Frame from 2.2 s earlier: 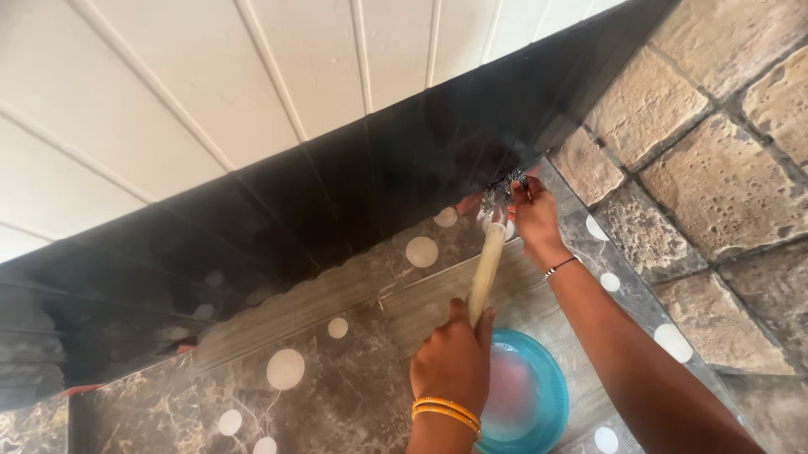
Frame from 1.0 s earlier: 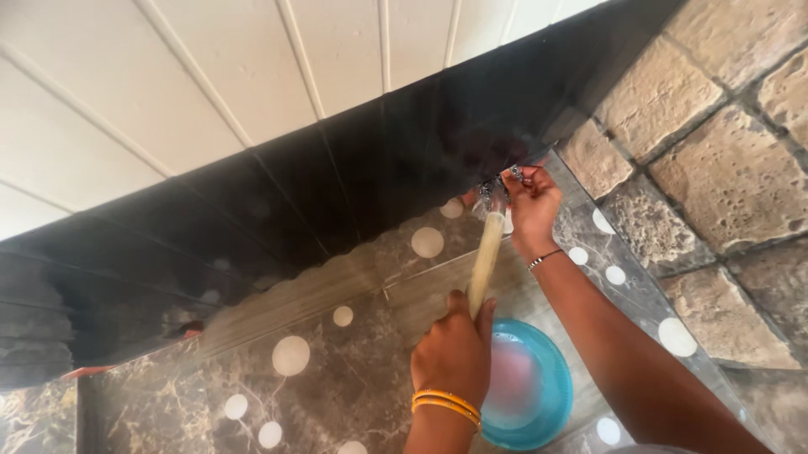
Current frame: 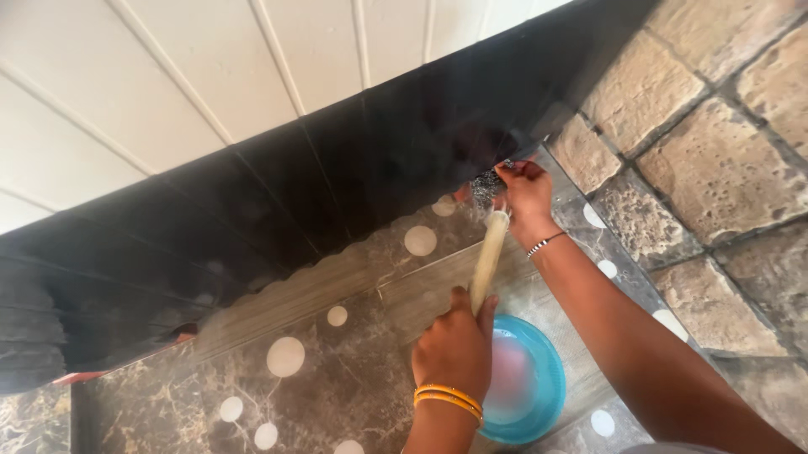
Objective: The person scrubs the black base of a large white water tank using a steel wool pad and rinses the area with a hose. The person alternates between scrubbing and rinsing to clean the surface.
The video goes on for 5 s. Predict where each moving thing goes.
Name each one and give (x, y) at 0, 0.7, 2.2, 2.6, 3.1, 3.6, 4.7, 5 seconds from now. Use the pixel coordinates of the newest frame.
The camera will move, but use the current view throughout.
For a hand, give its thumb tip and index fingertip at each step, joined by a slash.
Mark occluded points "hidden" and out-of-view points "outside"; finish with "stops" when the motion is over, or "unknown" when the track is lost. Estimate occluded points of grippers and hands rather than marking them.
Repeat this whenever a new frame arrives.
cream water hose: (487, 261) (487, 247) (496, 256) (492, 253) (490, 254) (480, 250) (460, 261) (450, 259)
steel wool pad: (490, 184) (506, 174) (500, 179) (497, 170) (500, 177) (483, 192) (461, 199) (470, 196)
left hand: (492, 300)/(462, 306) (494, 286)/(461, 295) (497, 292)/(467, 301) (496, 289)/(464, 297) (494, 290)/(464, 301) (488, 287)/(458, 298) (467, 293)/(439, 304) (460, 293)/(434, 309)
right hand: (499, 163)/(502, 164) (506, 165)/(507, 167) (504, 161)/(509, 161) (506, 158)/(512, 156) (502, 167)/(505, 168) (486, 180)/(487, 184) (468, 185)/(474, 187) (467, 189)/(468, 191)

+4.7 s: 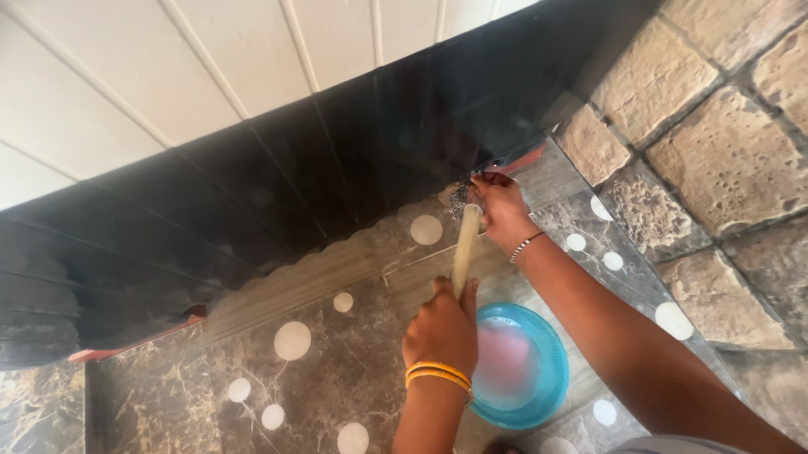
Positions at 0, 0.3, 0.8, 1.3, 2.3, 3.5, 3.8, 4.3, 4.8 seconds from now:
cream water hose: (465, 251) (454, 249) (447, 249) (452, 258) (413, 281) (397, 286) (381, 294) (367, 300) (376, 296)
steel wool pad: (467, 190) (476, 187) (464, 191) (476, 186) (417, 228) (414, 236) (403, 245) (383, 238) (384, 228)
left hand: (471, 283)/(443, 294) (464, 283)/(438, 299) (458, 285)/(433, 300) (463, 291)/(436, 304) (423, 315)/(402, 330) (408, 325)/(386, 336) (394, 329)/(375, 345) (387, 338)/(369, 354) (390, 337)/(373, 356)
right hand: (475, 177)/(481, 179) (474, 181)/(474, 182) (467, 185)/(468, 187) (476, 177)/(481, 181) (411, 207)/(418, 211) (407, 212)/(410, 218) (396, 220)/(396, 219) (385, 218)/(393, 223) (385, 212)/(393, 212)

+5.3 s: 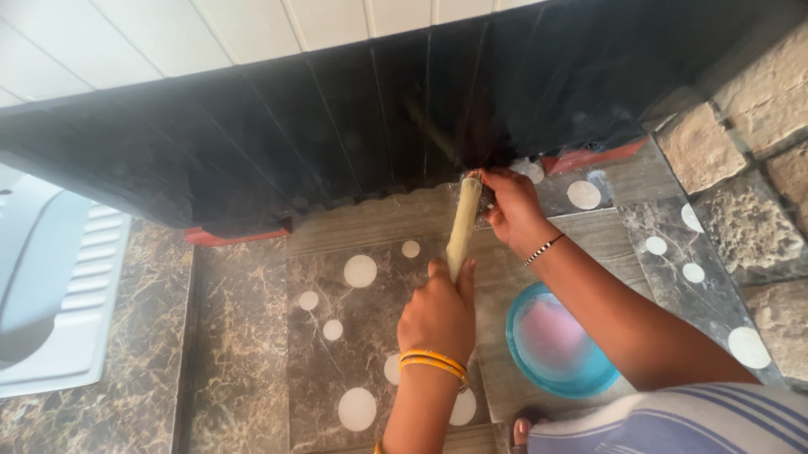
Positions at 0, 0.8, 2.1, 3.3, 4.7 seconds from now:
cream water hose: (462, 227) (434, 237) (321, 300) (274, 288) (278, 266)
steel wool pad: (481, 199) (457, 211) (414, 250) (330, 233) (323, 206)
left hand: (470, 264)/(444, 280) (442, 275)/(417, 291) (333, 341)/(312, 348) (281, 325)/(268, 338) (276, 296)/(263, 311)
right hand: (484, 171)/(479, 173) (457, 182)/(459, 184) (408, 237)/(399, 223) (325, 212)/(320, 215) (319, 186)/(320, 188)

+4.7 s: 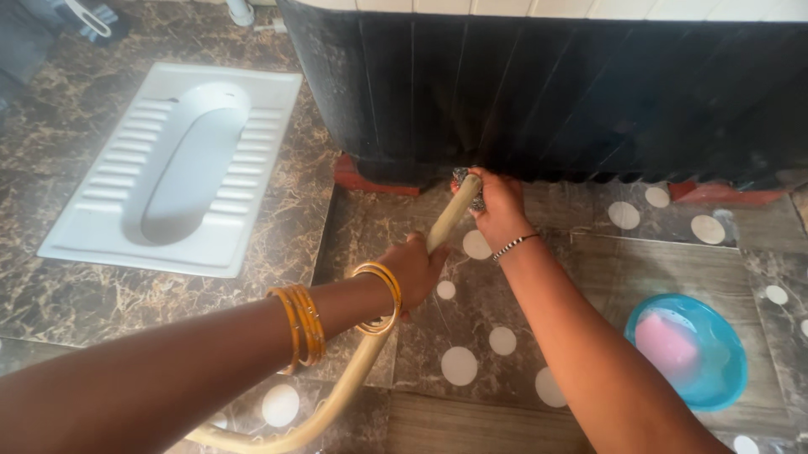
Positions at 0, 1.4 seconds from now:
steel wool pad: (470, 188) (481, 203)
right hand: (473, 169)/(472, 171) (488, 186)/(485, 186)

